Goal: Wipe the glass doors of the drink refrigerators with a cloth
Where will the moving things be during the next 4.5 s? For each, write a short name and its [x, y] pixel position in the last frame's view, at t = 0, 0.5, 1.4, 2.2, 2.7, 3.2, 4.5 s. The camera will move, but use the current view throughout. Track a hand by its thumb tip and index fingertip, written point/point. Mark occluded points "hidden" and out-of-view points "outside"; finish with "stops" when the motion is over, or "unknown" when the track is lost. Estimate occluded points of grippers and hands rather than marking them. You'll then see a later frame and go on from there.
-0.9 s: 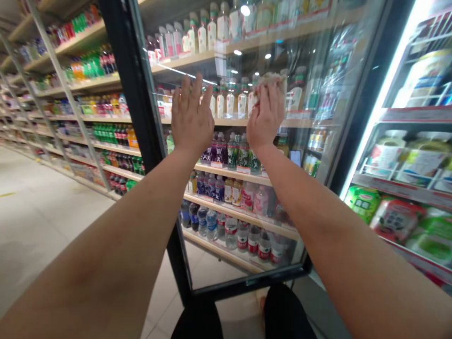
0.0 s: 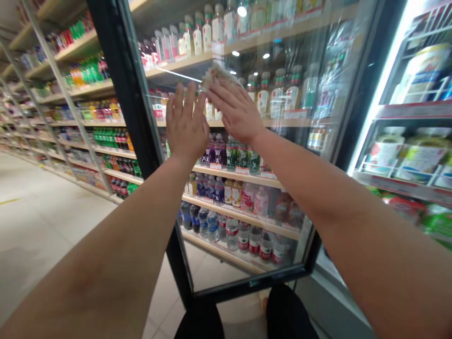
crumpled patterned cleaning cloth: [219, 82] [277, 85] [326, 99] [302, 96] [196, 91] [224, 138] [173, 60]
left hand: [212, 120]/[206, 93] [210, 119]/[207, 93] [221, 130]/[209, 89] [208, 121]/[208, 94] [207, 117]/[209, 94] [218, 147]/[227, 137] [188, 100]/[190, 78]
right hand: [223, 111]/[204, 94] [271, 110]/[263, 91] [317, 116]/[323, 95] [285, 101]/[290, 86] [204, 106]/[205, 84] [263, 135]/[263, 114] [268, 139]/[264, 117]

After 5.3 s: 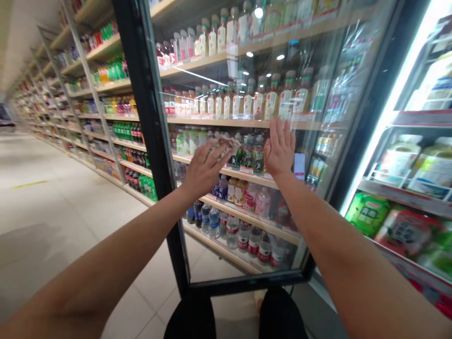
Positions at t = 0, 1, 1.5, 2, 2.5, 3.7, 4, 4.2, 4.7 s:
crumpled patterned cleaning cloth: [225, 148] [229, 190] [198, 164] [200, 155] [196, 161] [207, 158] [221, 163] [221, 152] [272, 137]
left hand: [216, 164]/[231, 150] [224, 199]/[237, 189] [207, 180]/[213, 165] [208, 177]/[214, 162] [205, 178]/[211, 164] [214, 180]/[220, 163] [230, 183]/[228, 160] [221, 177]/[212, 153] [216, 175]/[217, 156]
right hand: [270, 142]/[270, 121] [251, 177]/[247, 162] [251, 177]/[247, 162] [252, 178]/[247, 162] [251, 178]/[247, 162] [254, 179]/[247, 163] [240, 168]/[241, 149] [218, 172]/[213, 155] [269, 153]/[267, 133]

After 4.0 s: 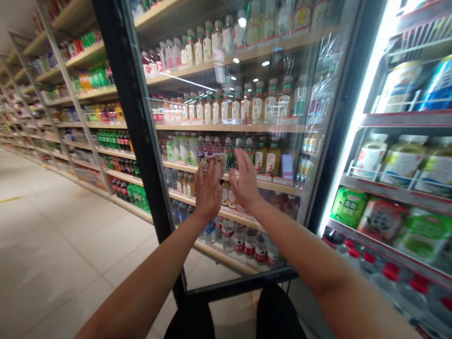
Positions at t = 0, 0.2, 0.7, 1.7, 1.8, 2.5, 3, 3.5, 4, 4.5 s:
crumpled patterned cleaning cloth: [211, 168] [210, 157] [258, 140] [277, 104] [261, 109] [233, 144] [236, 145] [243, 141] [264, 131] [274, 145]
left hand: [220, 186]/[218, 164] [212, 180]/[201, 158] [208, 179]/[207, 161] stops
right hand: [230, 170]/[230, 153] [209, 176]/[203, 160] [256, 155]/[253, 137] [266, 123]/[267, 105] [258, 128]/[257, 109] [242, 154]/[230, 140] [243, 157]/[233, 141] [249, 153]/[242, 136] [268, 145]/[266, 128] [271, 160]/[270, 143]

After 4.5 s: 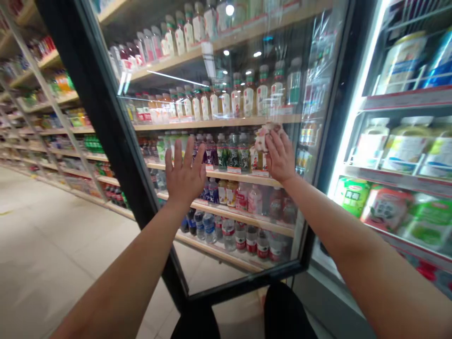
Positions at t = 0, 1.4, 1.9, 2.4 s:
crumpled patterned cleaning cloth: [268, 138] [240, 153] [195, 151] [209, 178]
left hand: [204, 166]/[205, 145] [203, 166]/[204, 145] [204, 170]/[204, 150] [210, 189]/[221, 179]
right hand: [267, 154]/[264, 137] [246, 164]/[235, 153] [194, 168]/[200, 137] [239, 146]/[236, 128]

